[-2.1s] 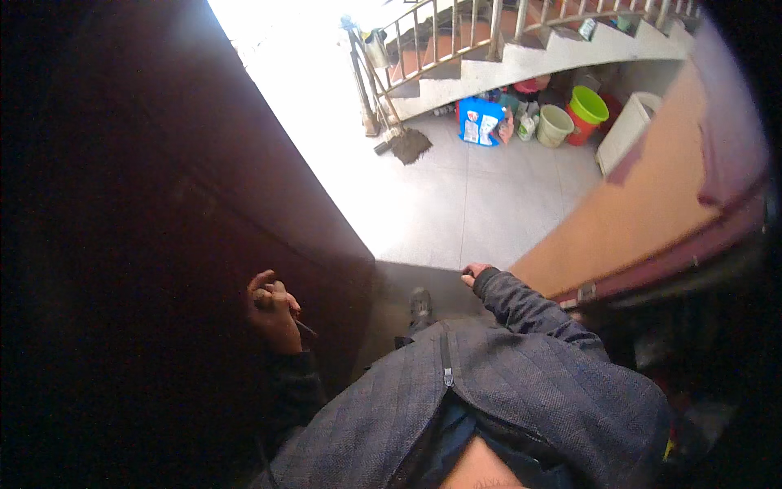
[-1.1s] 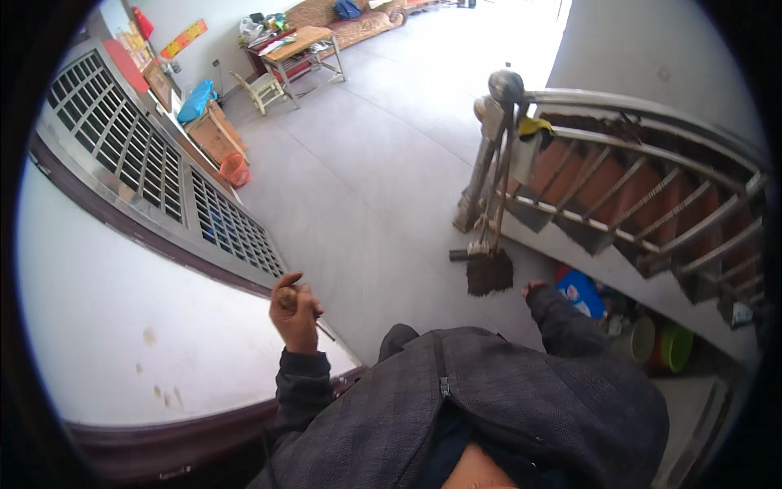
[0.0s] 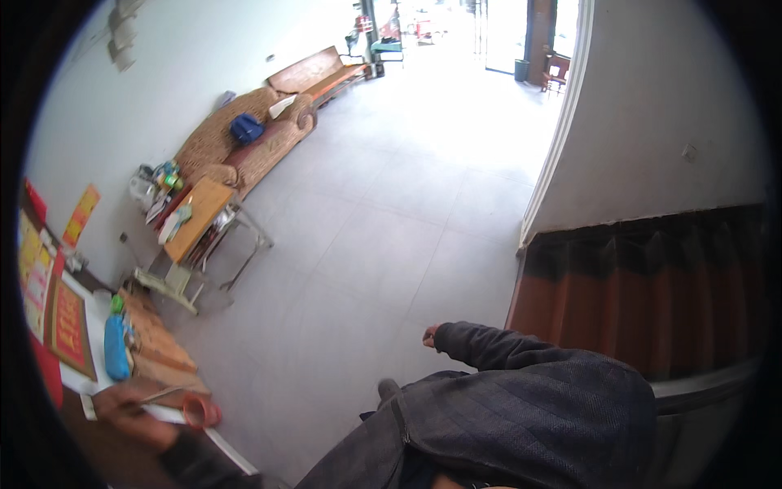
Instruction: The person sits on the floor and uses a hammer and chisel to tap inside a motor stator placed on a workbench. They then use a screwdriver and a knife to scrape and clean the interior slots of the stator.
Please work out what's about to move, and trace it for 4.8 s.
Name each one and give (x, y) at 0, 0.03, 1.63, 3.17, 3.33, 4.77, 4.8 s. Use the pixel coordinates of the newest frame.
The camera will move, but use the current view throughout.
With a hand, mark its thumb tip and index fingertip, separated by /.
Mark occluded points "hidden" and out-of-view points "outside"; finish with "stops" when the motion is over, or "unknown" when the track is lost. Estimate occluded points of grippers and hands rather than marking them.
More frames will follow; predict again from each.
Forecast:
wooden-handled chisel: (137, 402) (99, 401) (488, 70) (566, 53) (571, 55) (601, 54) (601, 55)
left hand: (153, 377)/(144, 366) (142, 353)/(134, 344) (491, 73)/(493, 68) (567, 55)/(568, 53) (572, 57)/(573, 54) (602, 56)/(602, 54) (602, 56)/(602, 54)
right hand: (423, 345)/(424, 342) (421, 333)/(421, 331) (525, 195)/(530, 200) (594, 107)/(594, 110) (598, 104)/(598, 108) (621, 106)/(621, 108) (621, 106)/(622, 109)

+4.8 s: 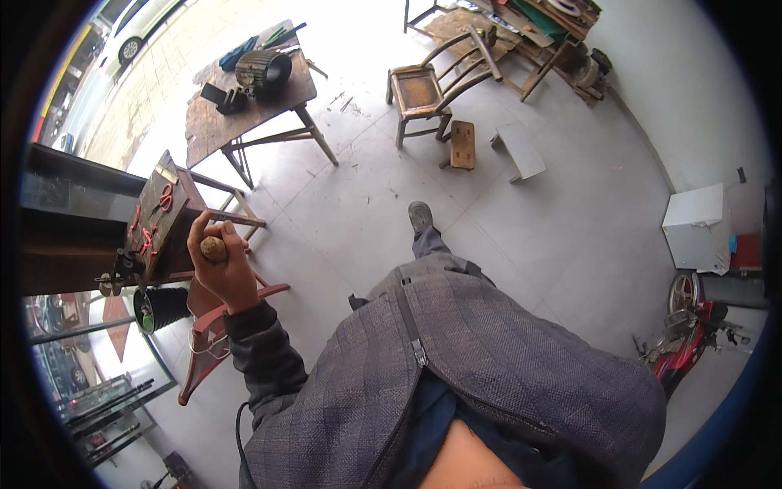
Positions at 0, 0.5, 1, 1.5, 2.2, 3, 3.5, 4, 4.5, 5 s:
wooden-handled chisel: (215, 249) (207, 129) (219, 88) (238, 112) (238, 122) (287, 97) (289, 97) (300, 86) (324, 167) hidden
green finned motor stator: (263, 73) (263, 73) (263, 73) (263, 73) (272, 85) (274, 65) stops
small brown wooden chair: (430, 89) (430, 89) (436, 81) (412, 79) (376, 78) hidden hidden hidden hidden hidden
left hand: (230, 229)/(208, 217) (215, 112)/(199, 109) (219, 77)/(213, 79) (245, 105)/(238, 108) (243, 119)/(241, 123) (271, 92)/(273, 97) (274, 94)/(277, 98) (284, 84)/(288, 90) (324, 161)/(327, 165) (388, 148)/(390, 153)
right hand: (506, 327)/(510, 327) (431, 88)/(433, 89) (431, 83)/(434, 85) (362, 55)/(363, 58) (341, 80)/(345, 81) (337, 78)/(335, 79) (337, 78)/(336, 79) (337, 78)/(335, 79) (347, 39)/(348, 42) (386, 77)/(389, 78)

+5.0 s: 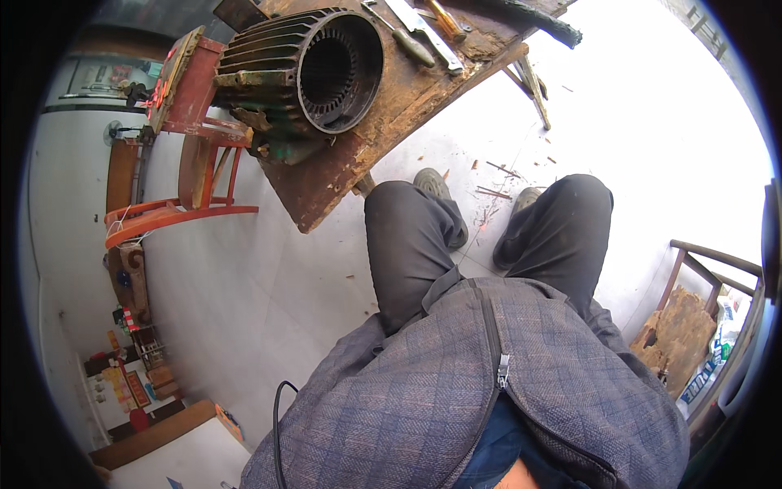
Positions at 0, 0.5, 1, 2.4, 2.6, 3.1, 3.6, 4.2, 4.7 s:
wooden-handled chisel: hidden hidden hidden (435, 202) (453, 129) (438, 106) (432, 103) (433, 91) (432, 92)
black ball-peen hammer: (533, 16) (533, 16) (533, 16) hidden outside (595, 102) (608, 129) (602, 141) (599, 141)
small brown wooden chair: hidden (520, 266) (533, 231) hidden hidden hidden hidden hidden hidden
left hand: (414, 301)/(412, 302) (419, 301)/(416, 305) (423, 282)/(418, 287) (482, 189)/(467, 166) (509, 120)/(492, 101) (483, 100)/(483, 70) (473, 100)/(476, 67) (469, 89)/(474, 55) (465, 87)/(472, 55)
right hand: (565, 252)/(570, 253) (536, 218)/(542, 218) (542, 208)/(548, 209) outside outside (561, 116)/(553, 107) (566, 143)/(563, 135) (556, 158)/(556, 150) (555, 156)/(554, 150)

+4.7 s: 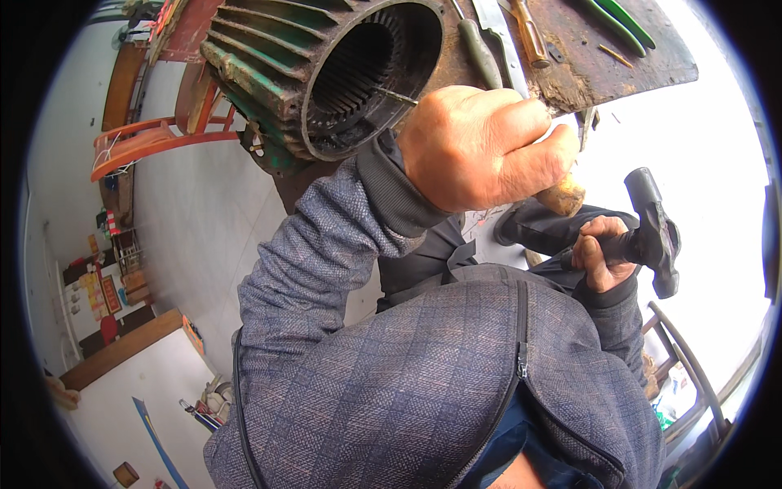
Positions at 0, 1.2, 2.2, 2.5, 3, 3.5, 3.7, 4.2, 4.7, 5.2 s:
wooden-handled chisel: (491, 155) (487, 157) (475, 169) (473, 167) (470, 154) (476, 143) (474, 144) (465, 140) (462, 144) (462, 133)
black ball-peen hammer: (633, 246) (629, 260) (617, 320) (610, 314) (606, 293) (595, 259) (652, 337) (609, 237) (581, 248) (555, 265)
left hand: (534, 162)/(566, 139) (537, 158)/(555, 140) (525, 176)/(531, 157) (524, 171)/(527, 155) (531, 137)/(528, 127) (537, 137)/(530, 124) (530, 140)/(521, 130) (523, 134)/(514, 125) (524, 145)/(506, 138) (515, 116)/(494, 106)
right hand: (584, 237)/(586, 228) (577, 253)/(582, 242) (551, 299)/(563, 278) (555, 303)/(564, 288) (548, 289)/(564, 267) (542, 286)/(561, 254) (567, 297)/(581, 289) (542, 276)/(550, 248) (537, 274)/(542, 248) (525, 289)/(544, 267)

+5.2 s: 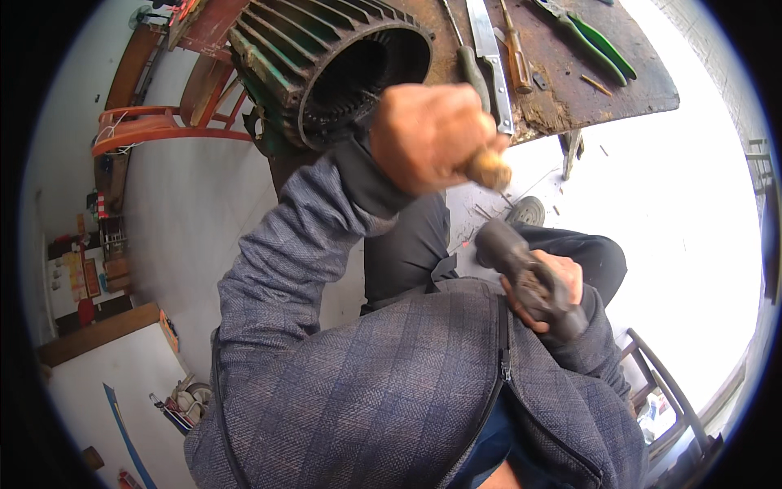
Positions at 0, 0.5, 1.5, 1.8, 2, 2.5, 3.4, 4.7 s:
wooden-handled chisel: (450, 143) (466, 175) (436, 154) (433, 145) (431, 147) (430, 152) (395, 127) (424, 157)
black ball-peen hammer: (532, 281) (604, 271) (569, 288) (545, 264) (600, 339) (532, 259) (529, 252) (588, 263)
left hand: (497, 133)/(478, 121) (519, 186)/(499, 178) (482, 148)/(466, 141) (479, 139)/(462, 130) (480, 141)/(461, 134) (481, 158)/(463, 149) (444, 108)/(422, 107) (473, 169)/(455, 153)
right hand: (501, 297)/(519, 277) (546, 276)/(554, 284) (512, 287)/(525, 265) (504, 289)/(518, 268) (512, 280)/(532, 266) (495, 278)/(508, 266) (482, 268)/(489, 243) (511, 270)/(531, 274)

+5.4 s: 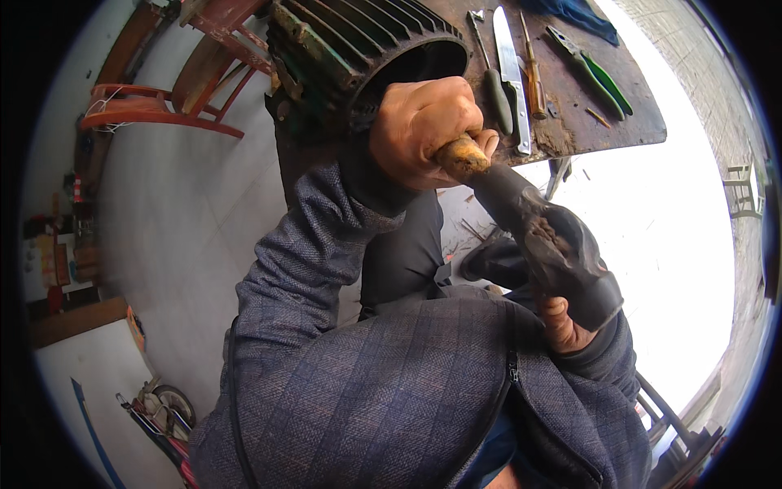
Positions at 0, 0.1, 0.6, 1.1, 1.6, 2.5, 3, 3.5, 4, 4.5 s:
wooden-handled chisel: (446, 144) (448, 159) (443, 150) (442, 149) (448, 159) (474, 184) (455, 153) (430, 158) (432, 153) (475, 199)
black ball-peen hammer: (550, 248) (608, 334) (545, 241) (529, 257) (545, 273) (582, 303) (558, 278) (516, 262) (498, 304) (575, 305)
left hand: (487, 139)/(469, 126) (487, 148)/(474, 136) (484, 148)/(473, 136) (484, 160)/(474, 150) (486, 166)/(470, 155) (504, 196)/(500, 186) (489, 153)/(480, 141) (467, 159)/(458, 149) (470, 152)/(453, 143) (510, 205)/(500, 197)
right hand: (519, 294)/(540, 257) (526, 332)/(544, 291) (519, 299)/(537, 271) (504, 298)/(524, 268) (521, 300)/(534, 273) (527, 302)/(549, 281) (522, 300)/(534, 272) (505, 296)/(517, 263) (488, 333)/(504, 266) (524, 308)/(538, 279)

